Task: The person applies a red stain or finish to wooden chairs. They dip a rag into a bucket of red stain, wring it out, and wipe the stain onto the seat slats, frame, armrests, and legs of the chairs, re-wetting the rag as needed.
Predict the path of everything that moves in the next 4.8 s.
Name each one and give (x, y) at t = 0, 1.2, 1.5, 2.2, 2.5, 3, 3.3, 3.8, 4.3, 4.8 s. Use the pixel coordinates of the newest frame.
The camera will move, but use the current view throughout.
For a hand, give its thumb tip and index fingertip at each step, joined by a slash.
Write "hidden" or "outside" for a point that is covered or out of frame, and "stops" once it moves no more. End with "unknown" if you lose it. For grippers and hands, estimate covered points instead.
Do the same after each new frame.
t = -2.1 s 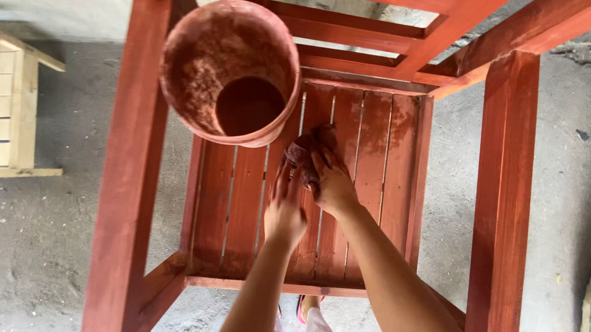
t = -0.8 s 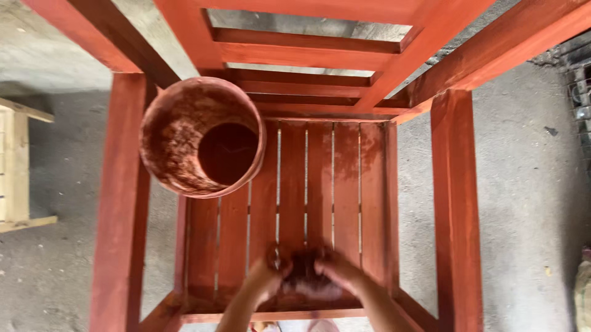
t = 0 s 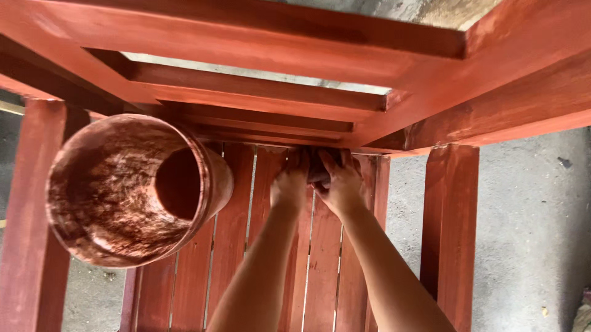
red-stained rag: (319, 166) (308, 327) (356, 224) (352, 169) (357, 189) outside outside (348, 205) (339, 261) outside
left hand: (295, 184)/(301, 152) (303, 331)/(298, 309) (326, 248)/(314, 216) (288, 244)/(289, 226) (296, 245)/(302, 229) (299, 284)/(307, 268) (296, 293)/(304, 278) (265, 270)/(274, 255) (273, 276)/(280, 260) (274, 283)/(282, 269)
right hand: (313, 187)/(322, 152) outside/(318, 312) (357, 239)/(368, 230) (337, 180)/(366, 156) (340, 205)/(365, 177) outside/(353, 321) outside (323, 216)/(359, 191) (319, 285)/(330, 250) outside

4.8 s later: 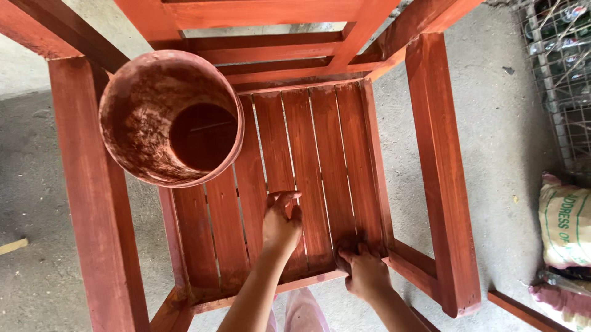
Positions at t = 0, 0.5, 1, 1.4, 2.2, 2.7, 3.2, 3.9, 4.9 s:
red-stained rag: (352, 251) (314, 265) (275, 279) (358, 260) (293, 267) (246, 272) (248, 279) (248, 267) (368, 269)
left hand: (295, 209)/(298, 196) (253, 208)/(253, 196) (247, 223)/(251, 213) (240, 231)/(243, 221) (196, 251)/(198, 222) (199, 247)/(201, 225) (215, 250)/(217, 230) (215, 275)/(217, 258) (300, 263)/(302, 253)
right hand: (352, 280)/(340, 249) (236, 293)/(244, 293) (268, 288)/(267, 279) (363, 261)/(357, 254) (221, 292)/(207, 275) (255, 281)/(238, 267) (244, 303)/(234, 301) (230, 306)/(219, 295) (359, 273)/(374, 255)

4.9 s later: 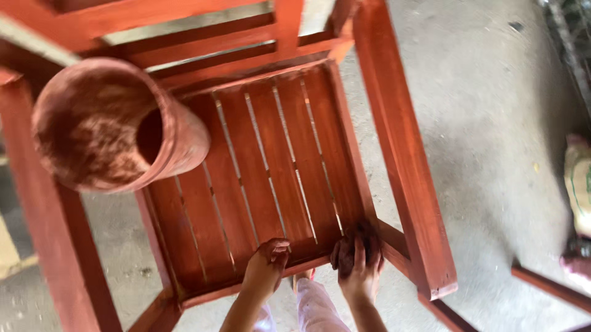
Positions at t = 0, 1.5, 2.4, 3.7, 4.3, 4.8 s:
red-stained rag: (355, 251) (340, 268) (383, 263) (365, 229) (398, 254) (264, 322)
left hand: (282, 251)/(285, 241) (304, 257)/(304, 245) (392, 254)/(373, 240) (367, 227)/(358, 223) (392, 244)/(386, 238) (220, 311)/(232, 292)
right hand: (346, 256)/(359, 236) (338, 281)/(358, 261) (474, 222)/(471, 207) (455, 186)/(449, 177) (444, 193)/(434, 180) (251, 284)/(224, 287)

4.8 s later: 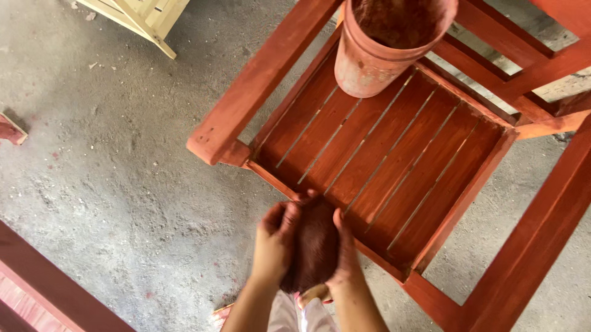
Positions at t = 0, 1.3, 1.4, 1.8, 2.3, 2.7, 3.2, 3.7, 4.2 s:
red-stained rag: (312, 244) (233, 177) (236, 179) (256, 181) (256, 158) (280, 43) (176, 188) (272, 30) outside
left hand: (294, 205)/(303, 204) (193, 210)/(185, 197) (189, 208)/(181, 194) (196, 176)/(191, 158) (195, 169)/(192, 145) (179, 197)/(172, 181) (128, 149)/(118, 132) (227, 99)/(222, 86) (288, 82)/(253, 58)
right hand: (343, 210)/(312, 194) (251, 161)/(268, 153) (252, 164)/(261, 156) (258, 164)/(277, 162) (260, 129)/(285, 119) (270, 42)/(280, 26) (178, 201)/(157, 174) (268, 44)/(262, 18) outside

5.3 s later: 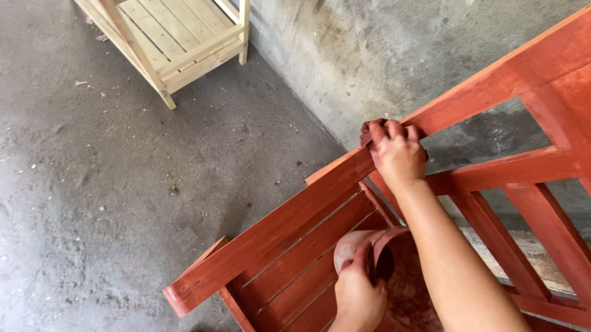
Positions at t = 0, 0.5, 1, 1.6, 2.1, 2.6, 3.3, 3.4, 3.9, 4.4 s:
red-stained rag: (380, 136) (295, 202) (402, 256) (384, 257) outside (352, 269) (316, 303) (292, 320) (296, 318) (337, 195)
plastic bucket of red stain: (392, 279) (342, 297) (319, 302) (282, 286) (321, 278) (306, 270) (300, 273) (301, 270) (291, 268) (279, 279)
left hand: (377, 282)/(364, 241) (305, 317)/(299, 277) (274, 326)/(266, 283) (247, 311)/(232, 271) (291, 308)/(279, 264) (275, 299)/(271, 252) (269, 289)/(257, 242) (269, 290)/(257, 244) (257, 286)/(253, 234) (248, 257)/(241, 213)
right hand: (376, 148)/(375, 127) (290, 208)/(291, 190) (392, 250)/(404, 240) (381, 272)/(384, 245) outside/(277, 325) (350, 284)/(360, 266) (298, 291)/(292, 293) (269, 313)/(267, 307) (305, 317)/(304, 307) (330, 208)/(348, 180)

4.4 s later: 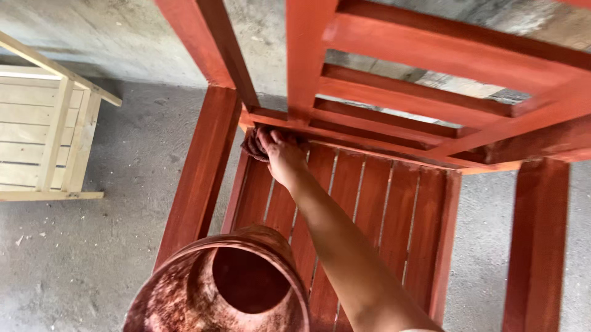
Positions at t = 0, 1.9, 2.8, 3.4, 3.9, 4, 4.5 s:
red-stained rag: (263, 145) (310, 220) (409, 176) (423, 178) (406, 279) (401, 305) (382, 327)
plastic bucket of red stain: (222, 290) (203, 223) (282, 207) (336, 190) (326, 247) (324, 257) (342, 260)
left hand: (159, 306)/(133, 264) (163, 274)/(142, 226) (256, 260)/(233, 219) (313, 232)/(283, 198) (300, 300)/(273, 255) (298, 313)/(266, 268) (319, 314)/(285, 274)
right hand: (269, 161)/(260, 123) (286, 214)/(279, 222) (419, 185)/(410, 169) (419, 193)/(433, 169) (398, 295)/(412, 273) (392, 319)/(403, 299) outside/(391, 309)

